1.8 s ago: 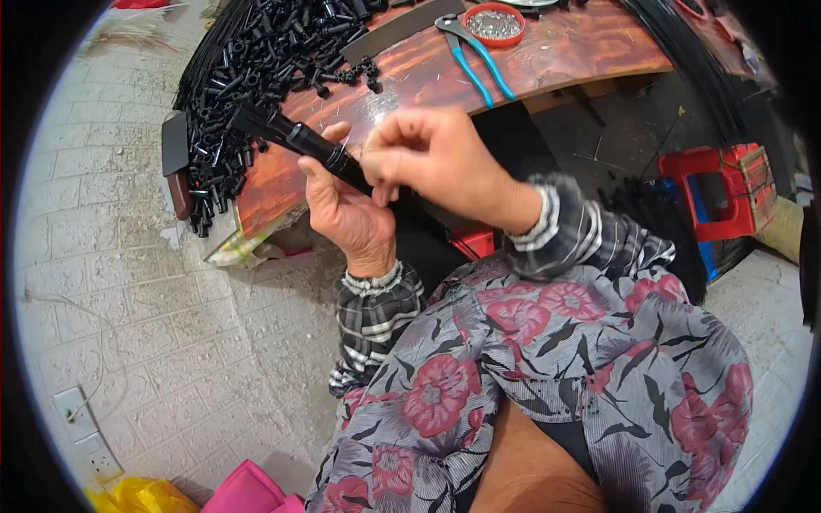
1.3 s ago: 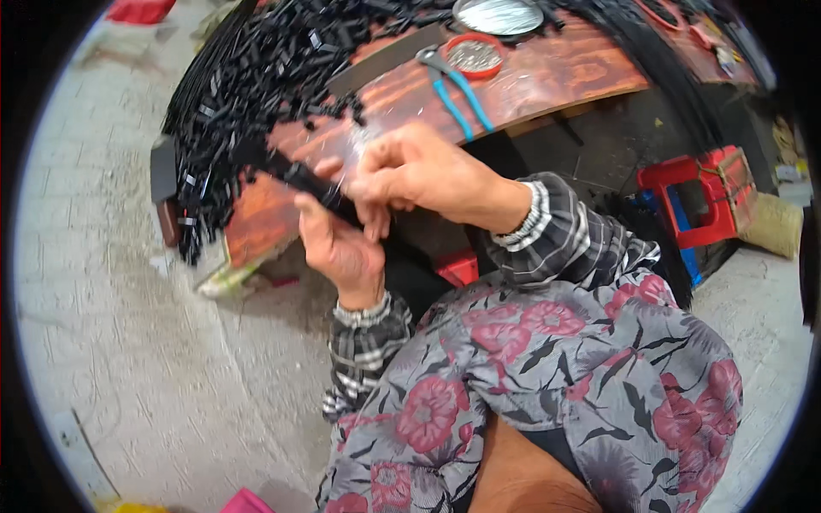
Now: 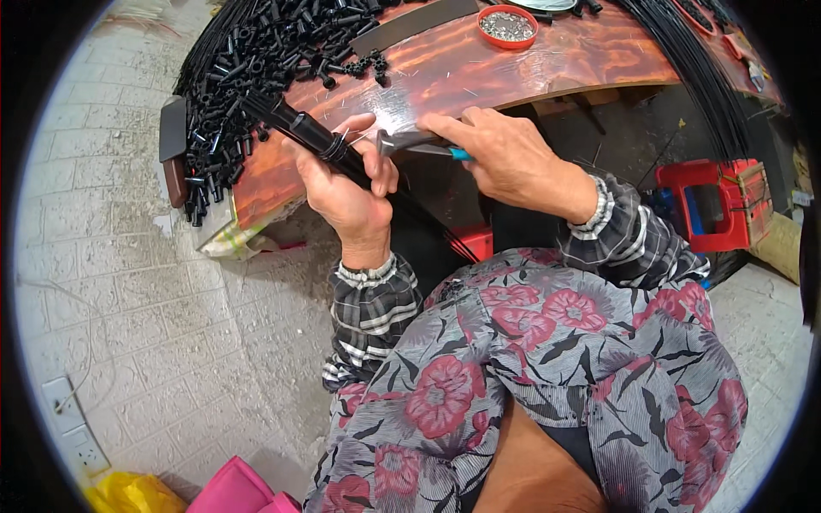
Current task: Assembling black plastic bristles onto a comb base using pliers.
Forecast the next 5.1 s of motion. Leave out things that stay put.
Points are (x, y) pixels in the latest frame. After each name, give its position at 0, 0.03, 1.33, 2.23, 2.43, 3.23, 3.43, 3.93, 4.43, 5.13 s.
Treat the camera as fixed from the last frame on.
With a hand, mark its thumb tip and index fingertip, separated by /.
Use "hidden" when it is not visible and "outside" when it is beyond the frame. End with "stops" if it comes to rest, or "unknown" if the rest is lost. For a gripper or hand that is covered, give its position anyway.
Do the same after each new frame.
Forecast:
black rib bundle with plastic hub: (350, 162) (349, 162) (378, 157) (391, 160) (397, 161) (399, 166) (394, 160) (383, 161) (405, 155) (362, 154)
blue-handled pliers: (439, 146) (435, 144) (461, 118) (480, 125) (494, 160) (486, 152) (476, 135) (464, 152) (488, 117) (399, 95)
left hand: (288, 158)/(380, 130) (288, 156)/(381, 128) (432, 164)/(418, 126) (446, 171)/(432, 131) (445, 179)/(435, 133) (360, 165)/(445, 140) (319, 152)/(440, 137) (312, 158)/(427, 138) (331, 143)/(436, 124) (303, 160)/(356, 108)
right hand: (475, 166)/(443, 130) (475, 165)/(438, 127) (520, 133)/(494, 102) (533, 164)/(517, 126) (547, 226)/(542, 198) (546, 195)/(530, 169) (535, 166)/(497, 120) (499, 164)/(507, 149) (536, 103)/(548, 94) (386, 172)/(391, 159)

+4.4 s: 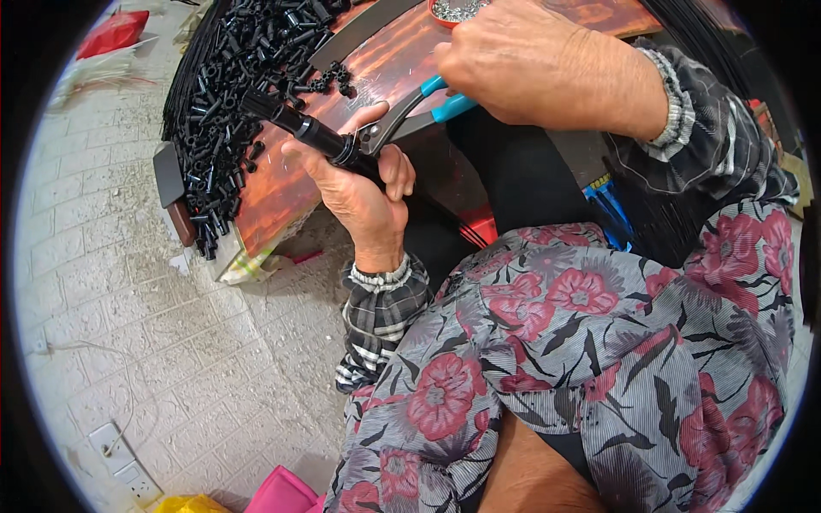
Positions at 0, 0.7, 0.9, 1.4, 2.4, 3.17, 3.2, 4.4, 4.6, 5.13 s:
black rib bundle with plastic hub: (359, 163) (316, 174) (309, 180) (305, 194) (282, 185) (325, 184) (325, 184) (354, 191) stops
blue-handled pliers: (428, 101) (321, 116) (310, 127) (306, 149) (341, 122) (382, 141) (382, 142) (458, 151) (427, 106) (451, 128)
left hand: (282, 173)/(386, 121) (258, 198)/(303, 129) (257, 206)/(301, 140) (255, 204)/(305, 141) (240, 200)/(291, 127) (286, 187)/(325, 132) (287, 187)/(326, 132) (402, 198)/(384, 144) (396, 188)/(385, 142) (391, 205)/(382, 145)
right hand: (475, 71)/(487, 58) (340, 186)/(345, 171) (328, 189)/(329, 177) (339, 187)/(340, 185) (409, 113)/(321, 89) (438, 139)/(391, 105) (438, 142)/(393, 108) (534, 198)/(510, 181) (501, 125)/(471, 98) (509, 152)/(477, 125)

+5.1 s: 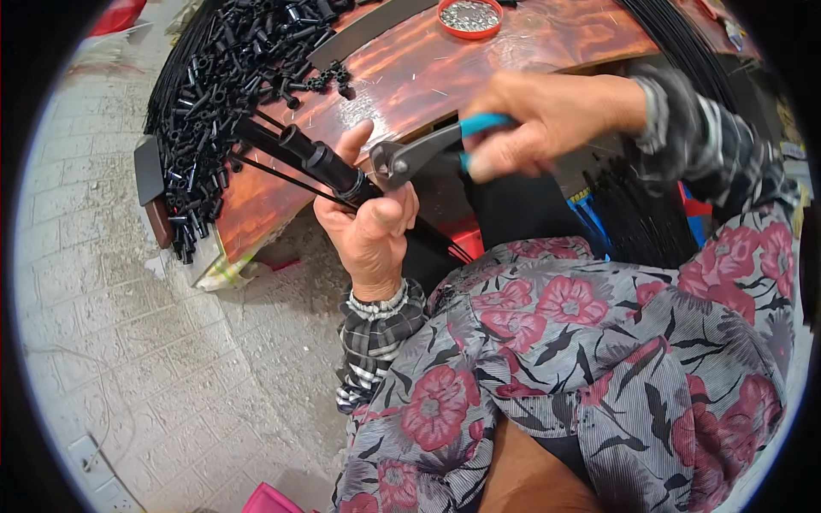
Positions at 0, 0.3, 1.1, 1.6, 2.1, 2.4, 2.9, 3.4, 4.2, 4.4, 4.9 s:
black rib bundle with plastic hub: (359, 192) (356, 186) (345, 181) (349, 174) (334, 188) (347, 183) (345, 162) (334, 184) (324, 176) (319, 184) (334, 174)
blue-handled pliers: (458, 141) (457, 140) (415, 132) (424, 132) outside (425, 7) outside outside (386, 75) (353, 97) (358, 103)
left hand: (399, 215)/(392, 152) (399, 193)/(392, 146) (277, 192)/(372, 133) (291, 185)/(378, 130) (277, 201)/(346, 139) (280, 194)/(354, 135) (300, 171)/(351, 124) (289, 194)/(347, 161) (358, 173)/(352, 140) (359, 179)/(353, 140) (280, 194)/(347, 125)
right hand: (513, 171)/(483, 141) (533, 180)/(518, 160) (453, 145)/(423, 100) (462, 136)/(469, 124) (459, 21)/(463, 15) (472, 24)/(476, 18) outside outside (379, 171)/(370, 148) (377, 176)/(354, 154) (361, 144)/(335, 136)

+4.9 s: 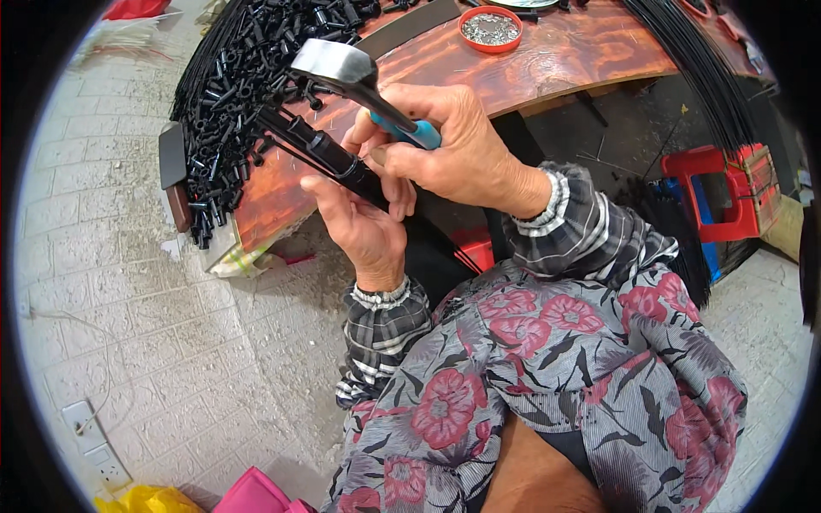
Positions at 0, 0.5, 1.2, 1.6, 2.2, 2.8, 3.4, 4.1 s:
blue-handled pliers: (391, 117) (409, 103) (413, 102) (422, 94) (419, 96) (430, 81) (435, 80) (435, 76)
left hand: (311, 198)/(380, 136) (304, 187)/(383, 135) (312, 182)/(386, 137) (315, 177)/(385, 136) (314, 183)/(385, 138) (319, 175)/(384, 136) stops

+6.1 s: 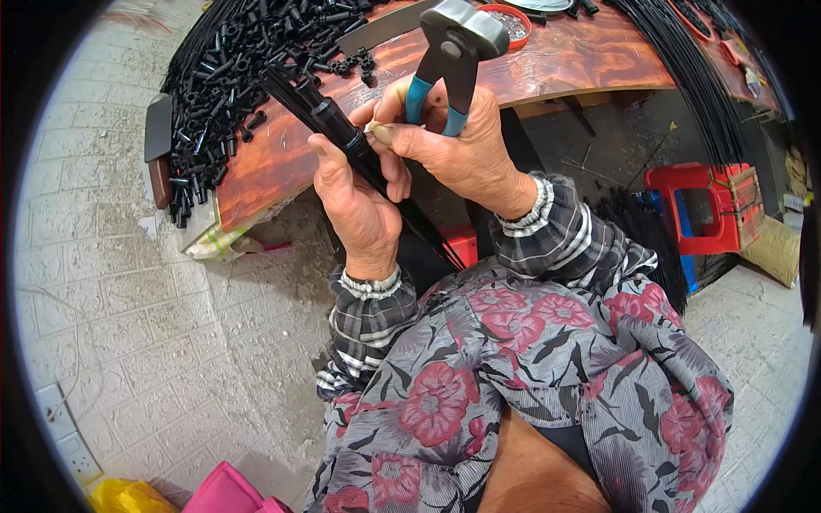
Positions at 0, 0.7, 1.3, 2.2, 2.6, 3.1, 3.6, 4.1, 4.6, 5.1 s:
black rib bundle with plastic hub: (367, 162) (367, 159) (369, 156) (364, 167) (353, 171) (353, 170) (344, 177) (342, 178) (332, 179) (343, 192)
blue-handled pliers: (441, 90) (435, 71) (428, 70) (398, 64) (434, 129) (433, 116) (422, 138) (426, 123) (438, 109) (443, 160)
left hand: (311, 155)/(384, 117) (313, 149)/(384, 114) (318, 149)/(385, 116) (304, 157)/(382, 112) (286, 175)/(385, 119) (285, 173)/(386, 121) (277, 179)/(379, 130) (264, 184)/(383, 128) (254, 182)/(358, 112) (258, 180)/(384, 114)
right hand: (395, 141)/(389, 133) (400, 135)/(389, 126) (404, 140)/(392, 130) (388, 141)/(393, 134) (479, 132)/(472, 115) (488, 111)/(452, 82) (466, 141)/(469, 123) (478, 116)/(486, 100) (470, 118)/(480, 102) (454, 94)/(478, 86)

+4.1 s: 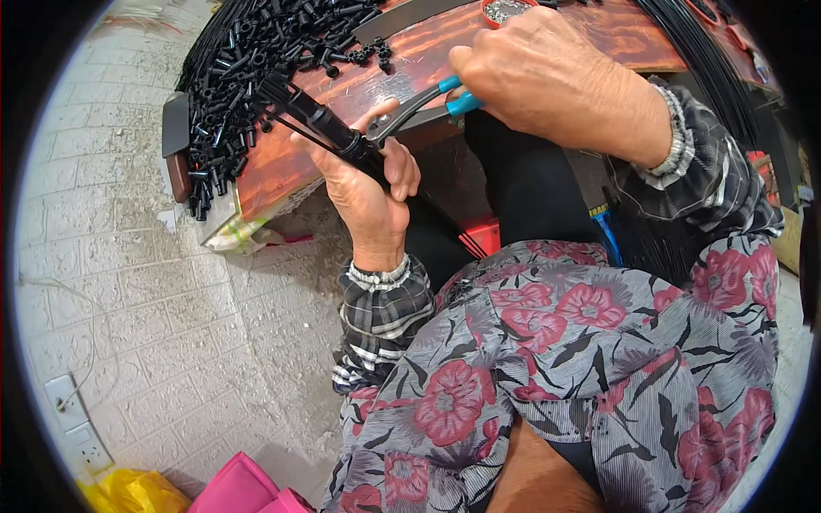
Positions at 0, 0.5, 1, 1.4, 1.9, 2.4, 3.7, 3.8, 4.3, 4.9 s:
black rib bundle with plastic hub: (367, 158) (358, 159) (369, 169) (362, 158) (336, 167) (575, 109) (380, 143) (380, 143) (369, 159) (384, 143)
blue-handled pliers: (443, 97) (453, 91) (457, 119) (474, 52) stops
left hand: (294, 162)/(404, 113) (284, 162)/(381, 98) (290, 157)/(405, 99) (304, 155)/(367, 99) (226, 174)/(286, 111) (389, 187)/(431, 178) (341, 87)/(365, 75) (317, 84)/(359, 78) (275, 80)/(276, 88) (292, 85)/(311, 73)
right hand: (492, 99)/(498, 85) (485, 104)/(494, 88) (468, 78)/(489, 71) (504, 66)/(509, 54) (461, 217)/(466, 210) (498, 141)/(473, 132) (329, 78)/(333, 70) (320, 82)/(326, 76) (314, 99)/(324, 86) (334, 94)/(345, 89)

